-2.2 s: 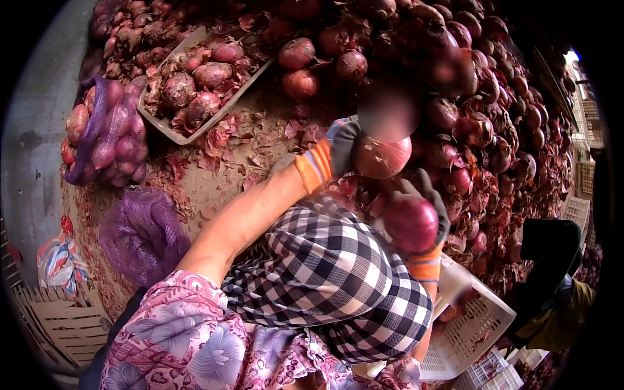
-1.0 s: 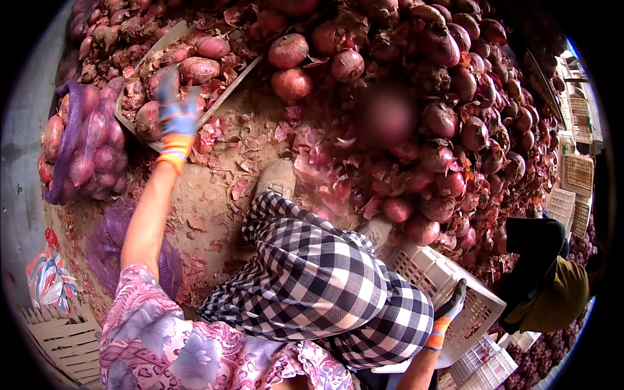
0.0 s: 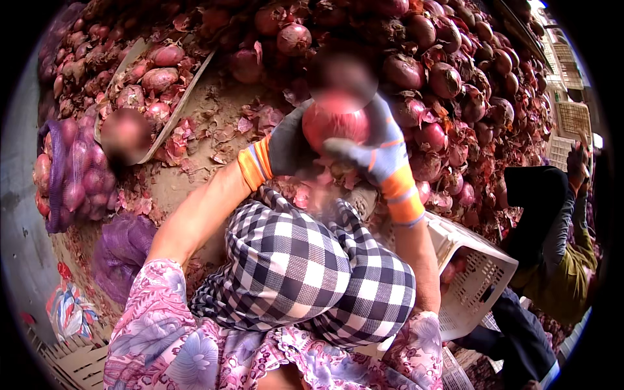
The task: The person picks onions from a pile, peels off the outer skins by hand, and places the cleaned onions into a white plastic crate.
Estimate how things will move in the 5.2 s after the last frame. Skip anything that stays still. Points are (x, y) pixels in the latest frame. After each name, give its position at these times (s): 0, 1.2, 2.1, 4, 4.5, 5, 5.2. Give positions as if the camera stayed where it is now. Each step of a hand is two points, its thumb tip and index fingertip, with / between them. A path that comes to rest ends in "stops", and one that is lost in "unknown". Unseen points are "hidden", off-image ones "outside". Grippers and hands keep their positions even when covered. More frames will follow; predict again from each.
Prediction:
large red onion: (334, 123) (330, 161) (322, 194) stops
red onion with loose skin: (246, 65) (246, 65) (261, 94) hidden hidden hidden hidden
empty purple mesh sack: (124, 253) (124, 253) (124, 253) (124, 253) (144, 255) (62, 236) (37, 132)
left hand: (317, 98)/(356, 112) (307, 137)/(306, 148) (244, 86)/(257, 73) (59, 230)/(47, 235) (156, 275)/(156, 266) unknown
right hand: (334, 140)/(356, 86) (340, 150)/(341, 133) (314, 170)/(329, 133) unknown

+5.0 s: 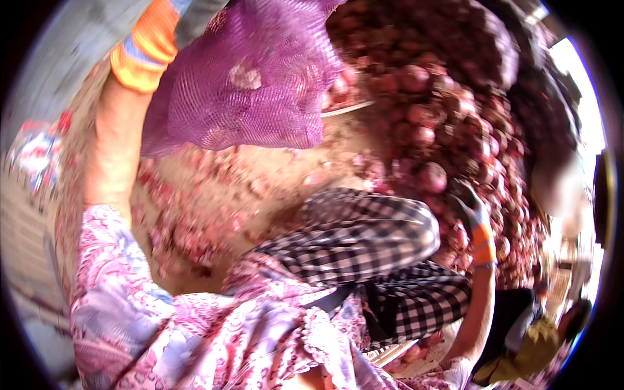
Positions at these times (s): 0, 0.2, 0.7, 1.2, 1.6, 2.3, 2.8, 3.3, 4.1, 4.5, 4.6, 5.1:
empty purple mesh sack: (249, 78) (387, 45) (533, 182) (508, 217) (490, 221) (490, 207) (465, 202) (438, 177) (473, 167) (454, 247) (451, 227) (437, 202)
left hand: outside (494, 234)/(502, 217) (532, 220)/(534, 210) (540, 209)/(539, 200) (540, 208)/(539, 201) (486, 217)/(510, 184) (459, 151)/(470, 155) (448, 105)/(460, 96) (516, 155)/(508, 161) (484, 231)/(479, 230) (500, 191)/(499, 196) (503, 167)/(522, 177)
right hand: (453, 198)/(455, 181) (453, 174)/(459, 152) (479, 218)/(494, 208) (514, 223)/(542, 256) (519, 216)/(536, 222) (507, 222)/(505, 214) (503, 228)/(501, 224) (509, 233)/(511, 222) (521, 205)/(529, 194) (469, 252)/(476, 222) (495, 236)/(484, 221) (465, 206)/(465, 196)

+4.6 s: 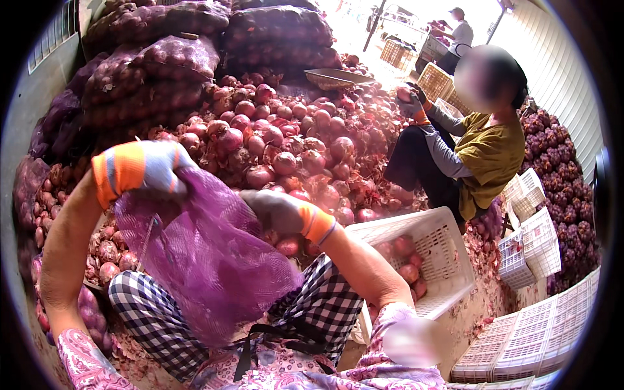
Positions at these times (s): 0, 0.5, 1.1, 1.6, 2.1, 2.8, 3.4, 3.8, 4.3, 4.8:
empty purple mesh sack: (210, 249) (201, 240) (226, 227) (212, 222) (182, 221) (232, 196) (268, 225) (205, 218) (256, 210) (221, 256)
left hand: (183, 192)/(196, 189) (190, 162)/(213, 139) (242, 205)/(240, 167) (184, 172)/(188, 156) (138, 155)/(140, 147) (169, 176)/(169, 135) (190, 251)/(197, 247) (104, 166)/(110, 157) (196, 247)/(200, 230) (107, 193)/(109, 187)
right hand: (241, 203)/(221, 210) (219, 212)/(216, 204) (234, 176)/(230, 165) (233, 187)/(229, 173) (227, 214)/(219, 208) (289, 173)/(286, 167) (336, 165)/(334, 157) (272, 228)/(268, 216) (330, 164)/(323, 159) (265, 233)/(245, 228)

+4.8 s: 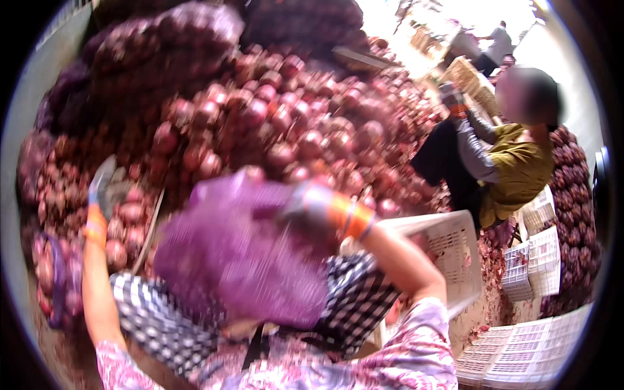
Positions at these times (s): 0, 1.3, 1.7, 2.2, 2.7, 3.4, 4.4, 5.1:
empty purple mesh sack: (244, 252) (206, 203) (276, 212) (283, 204) (254, 173) (267, 209) (239, 194) (212, 190)
left hand: (112, 167)/(114, 159) (124, 149)/(133, 143) (156, 190)/(158, 175) (155, 219)/(179, 224) (131, 159)/(137, 145) (149, 204)/(155, 195) (108, 156)/(117, 148) (107, 173)/(113, 167)
right hand: (295, 229)/(274, 222) (299, 244)/(274, 227) (361, 157)/(356, 148) (366, 149)/(363, 140) (331, 178)/(321, 170) (354, 151)/(348, 143) (325, 211)/(306, 194) (312, 182)/(297, 176)

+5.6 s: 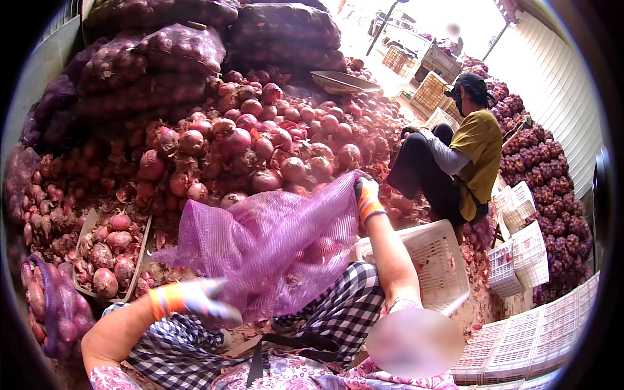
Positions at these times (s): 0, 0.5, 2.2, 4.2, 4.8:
empty purple mesh sack: (268, 246) (159, 236) (191, 214) (207, 217) (259, 237)
left hand: (223, 317)/(226, 281) (75, 186)/(80, 177) (101, 195)/(103, 185) (99, 202)/(108, 193) (214, 311)/(212, 276)
right hand: (350, 176)/(348, 166) (268, 275)/(245, 255) (284, 213)/(276, 189) (299, 198)/(284, 191) (349, 171)/(343, 162)

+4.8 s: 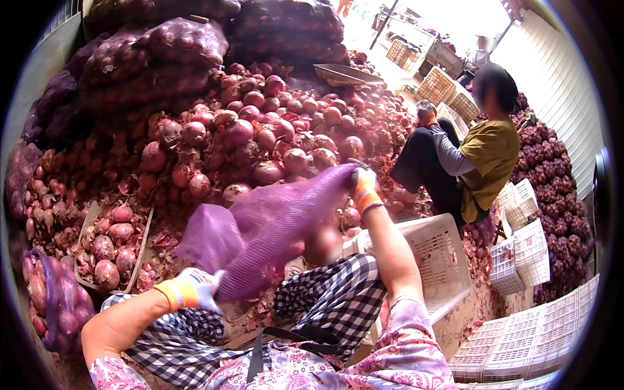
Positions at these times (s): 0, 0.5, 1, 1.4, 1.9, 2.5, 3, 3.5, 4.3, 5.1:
empty purple mesh sack: (263, 229) (185, 219) (211, 203) (247, 213) (250, 186) (261, 224) (210, 203) (260, 188) (235, 198) (222, 199)
left hand: (217, 301)/(216, 268) (83, 187)/(89, 177) (123, 184)/(127, 169) (156, 229)/(166, 232) (149, 189)/(151, 179) (175, 235)/(181, 232) (104, 189)/(114, 191) (148, 201)/(150, 186) (141, 189)/(145, 184) (123, 171)/(136, 162)
right hand: (353, 165)/(347, 157) (269, 244)/(252, 217) (292, 209)/(278, 201) (342, 168)/(337, 162) (339, 167)/(329, 158) (344, 164)/(340, 153) (310, 189)/(303, 175) (330, 174)/(322, 169) (310, 170)/(296, 164) (332, 152)/(318, 142)

